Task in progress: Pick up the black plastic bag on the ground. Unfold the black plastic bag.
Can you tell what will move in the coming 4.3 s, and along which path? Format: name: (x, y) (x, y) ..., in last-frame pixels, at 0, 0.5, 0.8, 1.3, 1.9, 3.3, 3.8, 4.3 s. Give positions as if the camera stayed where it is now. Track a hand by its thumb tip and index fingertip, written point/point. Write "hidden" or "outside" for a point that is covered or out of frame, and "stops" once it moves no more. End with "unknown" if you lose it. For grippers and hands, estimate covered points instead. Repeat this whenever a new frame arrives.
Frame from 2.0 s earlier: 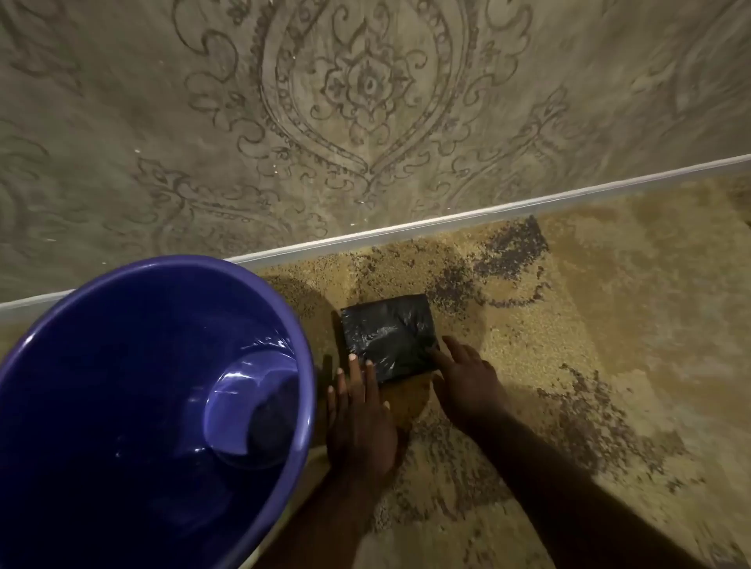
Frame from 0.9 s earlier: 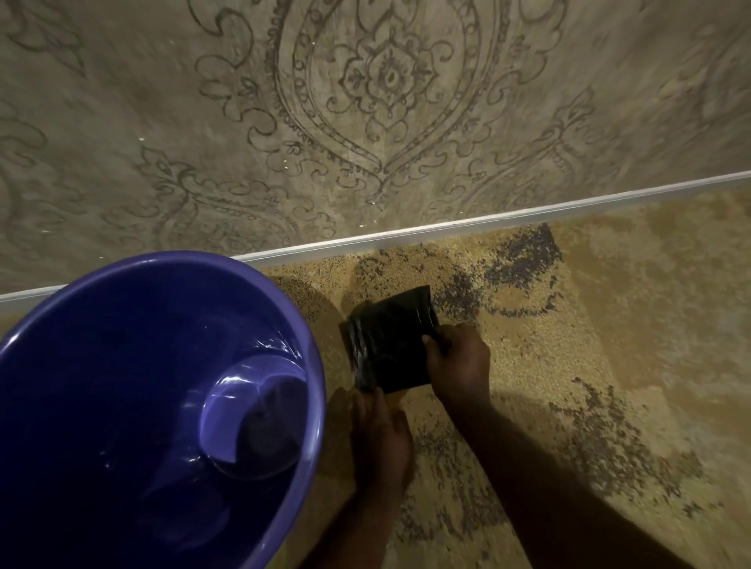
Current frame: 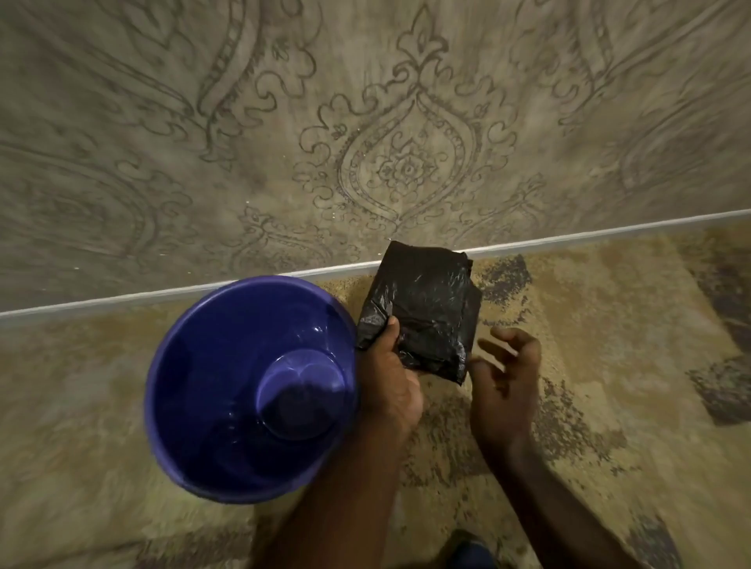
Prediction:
black plastic bag: (420, 310) (313, 217) hidden hidden hidden hidden hidden hidden
left hand: (401, 319)/(396, 307) (217, 272)/(266, 249) unknown
right hand: (469, 349)/(492, 333) (358, 225)/(365, 203) unknown

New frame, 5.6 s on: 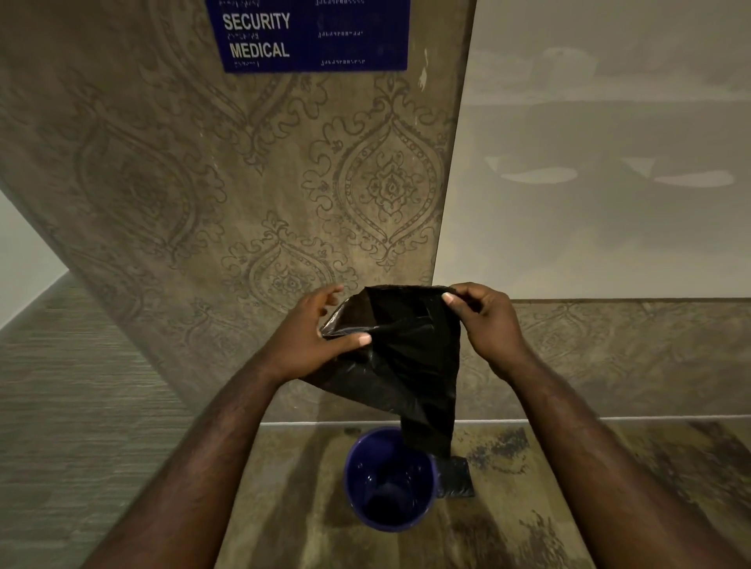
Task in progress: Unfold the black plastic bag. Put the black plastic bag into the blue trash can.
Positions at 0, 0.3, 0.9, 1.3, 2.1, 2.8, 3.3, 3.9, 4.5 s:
black plastic bag: (399, 352) (401, 342) (406, 347) (380, 367) (374, 362) (397, 370) (381, 364) (386, 383) (411, 424)
left hand: (364, 339)/(345, 285) (377, 272)/(382, 286) (378, 321)/(379, 311) (368, 318)/(368, 329) (303, 340)/(313, 349) (304, 324)/(310, 300) (271, 370)/(279, 338) (369, 390)/(321, 334) (369, 369)/(376, 350)
right hand: (447, 295)/(438, 294) (441, 295)/(434, 292) (462, 276)/(457, 277) (405, 321)/(433, 278) (453, 380)/(448, 375) (485, 385)/(500, 386) (489, 357)/(486, 349) (443, 377)/(415, 343) (499, 383)/(502, 399)

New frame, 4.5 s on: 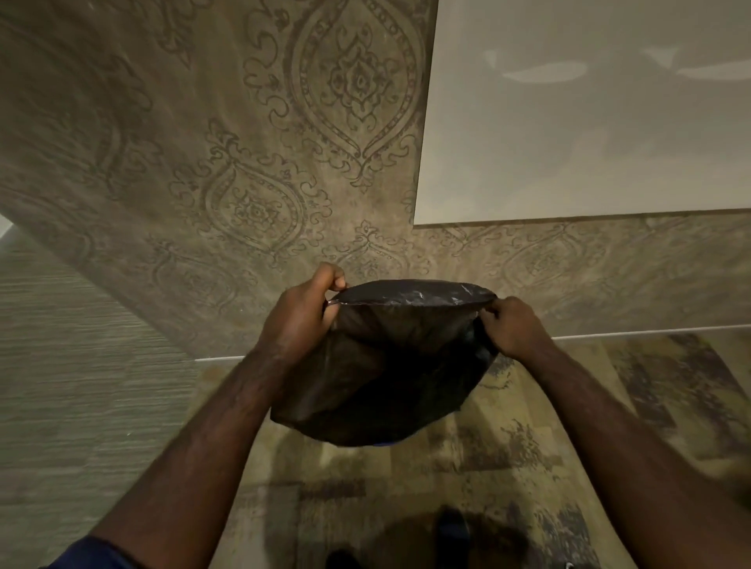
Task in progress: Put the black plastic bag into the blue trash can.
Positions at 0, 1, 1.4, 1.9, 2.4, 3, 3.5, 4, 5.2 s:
black plastic bag: (387, 361) (382, 359) (380, 374) (373, 380) (376, 378) (372, 363) (375, 362) (377, 369) (376, 372)
left hand: (337, 306)/(341, 284) (278, 330)/(297, 315) (265, 329)/(284, 303) (259, 334)/(276, 310) (261, 337)/(275, 308) (246, 333)/(257, 299) (268, 330)/(275, 296) (283, 336)/(283, 291) (299, 380)/(300, 328)
right hand: (485, 313)/(487, 329) (467, 327)/(468, 322) (470, 325)/(475, 318) (475, 326)/(474, 324) (489, 319)/(482, 323) (503, 307)/(501, 287) (494, 319)/(504, 320) (461, 337)/(455, 321) (440, 368)/(438, 346)

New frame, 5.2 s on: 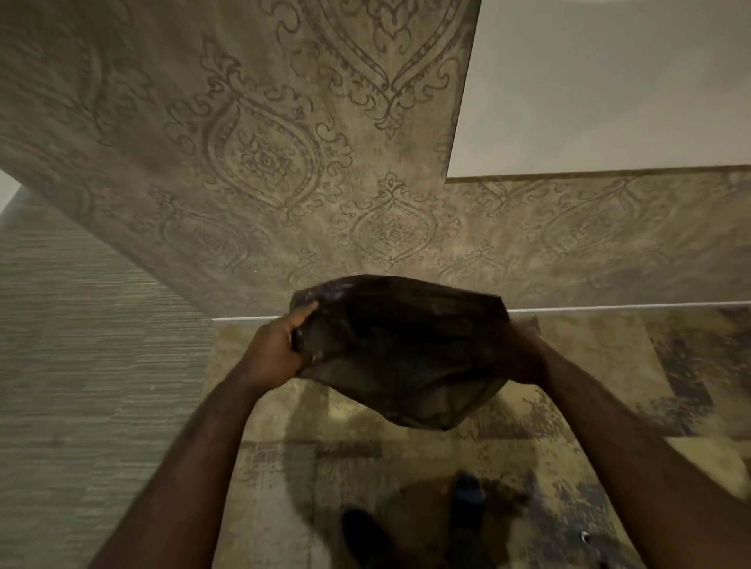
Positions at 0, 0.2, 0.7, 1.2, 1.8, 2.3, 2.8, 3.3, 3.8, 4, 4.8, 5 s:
black plastic bag: (401, 348) (398, 364) (399, 349) (391, 351) (387, 350) (388, 347) (397, 344) (396, 380) (396, 377) (399, 370) (395, 366) (396, 361)
left hand: (315, 354)/(316, 297) (308, 349)/(304, 292) (312, 363)/(304, 314) (318, 359)/(299, 302) (334, 378)/(293, 332) (369, 336)/(363, 320) (334, 328)/(343, 320) (346, 368)/(342, 359) (339, 338)/(342, 336) (342, 341)/(353, 342) (371, 351)/(374, 338) (368, 349)/(372, 336)
right hand: (475, 346)/(473, 320) (472, 350)/(474, 316) (443, 388)/(456, 356) (458, 348)/(460, 300) (458, 342)/(457, 306) (441, 314)/(419, 278) (463, 315)/(448, 297) (454, 363)/(446, 362) (453, 354)/(442, 336) (461, 352)/(453, 332) (432, 354)/(428, 345) (426, 349)/(421, 334)

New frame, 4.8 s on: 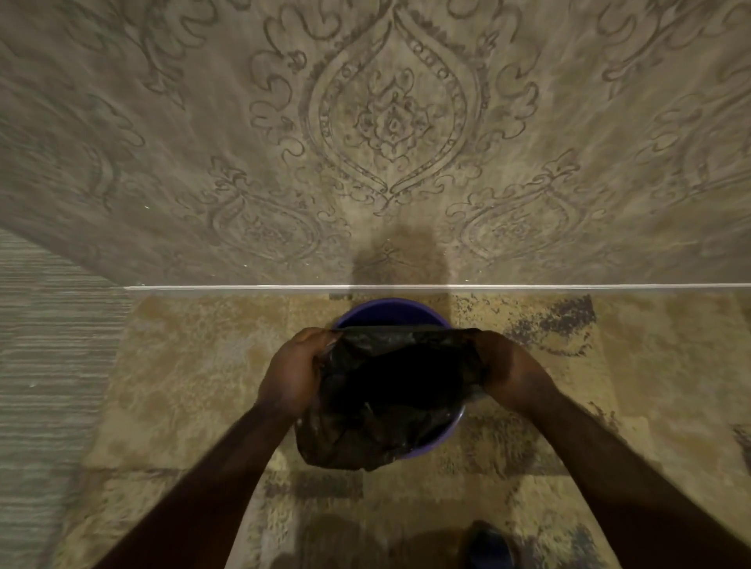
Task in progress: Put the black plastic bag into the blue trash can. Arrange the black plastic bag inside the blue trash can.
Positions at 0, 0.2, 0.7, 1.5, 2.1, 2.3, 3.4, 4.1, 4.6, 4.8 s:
black plastic bag: (387, 389) (389, 374) (387, 355) (385, 358) (379, 367) (387, 370) (393, 378) stops
left hand: (341, 359)/(347, 334) (339, 350)/(347, 327) (325, 326)/(333, 315) (310, 371)/(315, 363) (348, 421)/(340, 421) (342, 436)/(342, 430) (359, 461)/(369, 458) (316, 392)/(333, 385) (311, 384)/(328, 385) (315, 383)/(325, 377)
right hand: (460, 370)/(451, 349) (444, 355)/(436, 325) (444, 304)/(430, 300) (466, 322)/(467, 317) (446, 376)/(444, 373) (470, 398)/(464, 394) (454, 443)/(449, 442) (469, 377)/(468, 377) (452, 390)/(445, 380) (453, 391)/(446, 379)

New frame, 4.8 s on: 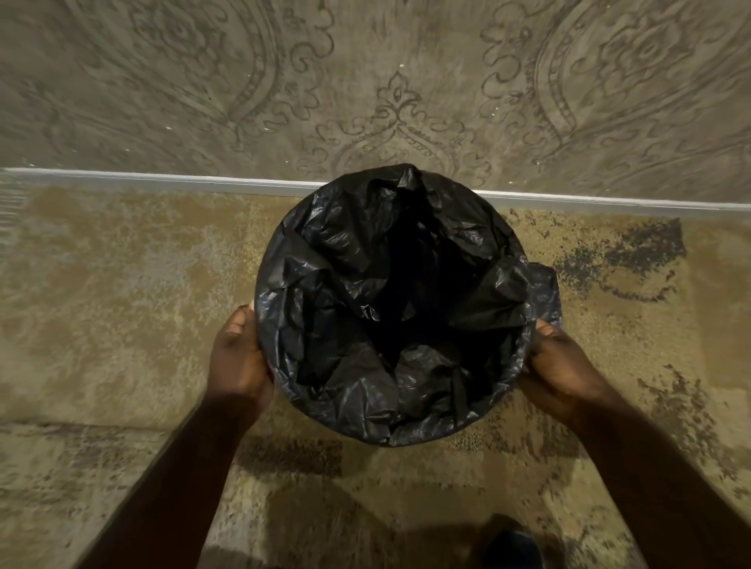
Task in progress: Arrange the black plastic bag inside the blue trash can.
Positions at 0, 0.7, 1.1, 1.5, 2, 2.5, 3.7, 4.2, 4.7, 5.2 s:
left hand: (262, 310)/(283, 303) (253, 259)/(293, 278) (391, 269)/(402, 268) (339, 239)/(331, 225) (420, 372)/(403, 371) (366, 287)/(355, 237) (312, 272)/(303, 248) (285, 297)/(277, 309) (285, 298)/(275, 314) (275, 318)/(275, 320)
right hand: (497, 335)/(483, 316) (526, 240)/(491, 294) (430, 245)/(428, 262) (412, 270)/(430, 246) (429, 366)/(399, 289) (419, 375)/(438, 312) (510, 321)/(542, 319) (502, 340)/(491, 358) (493, 304)/(490, 319) (502, 328)/(494, 336)

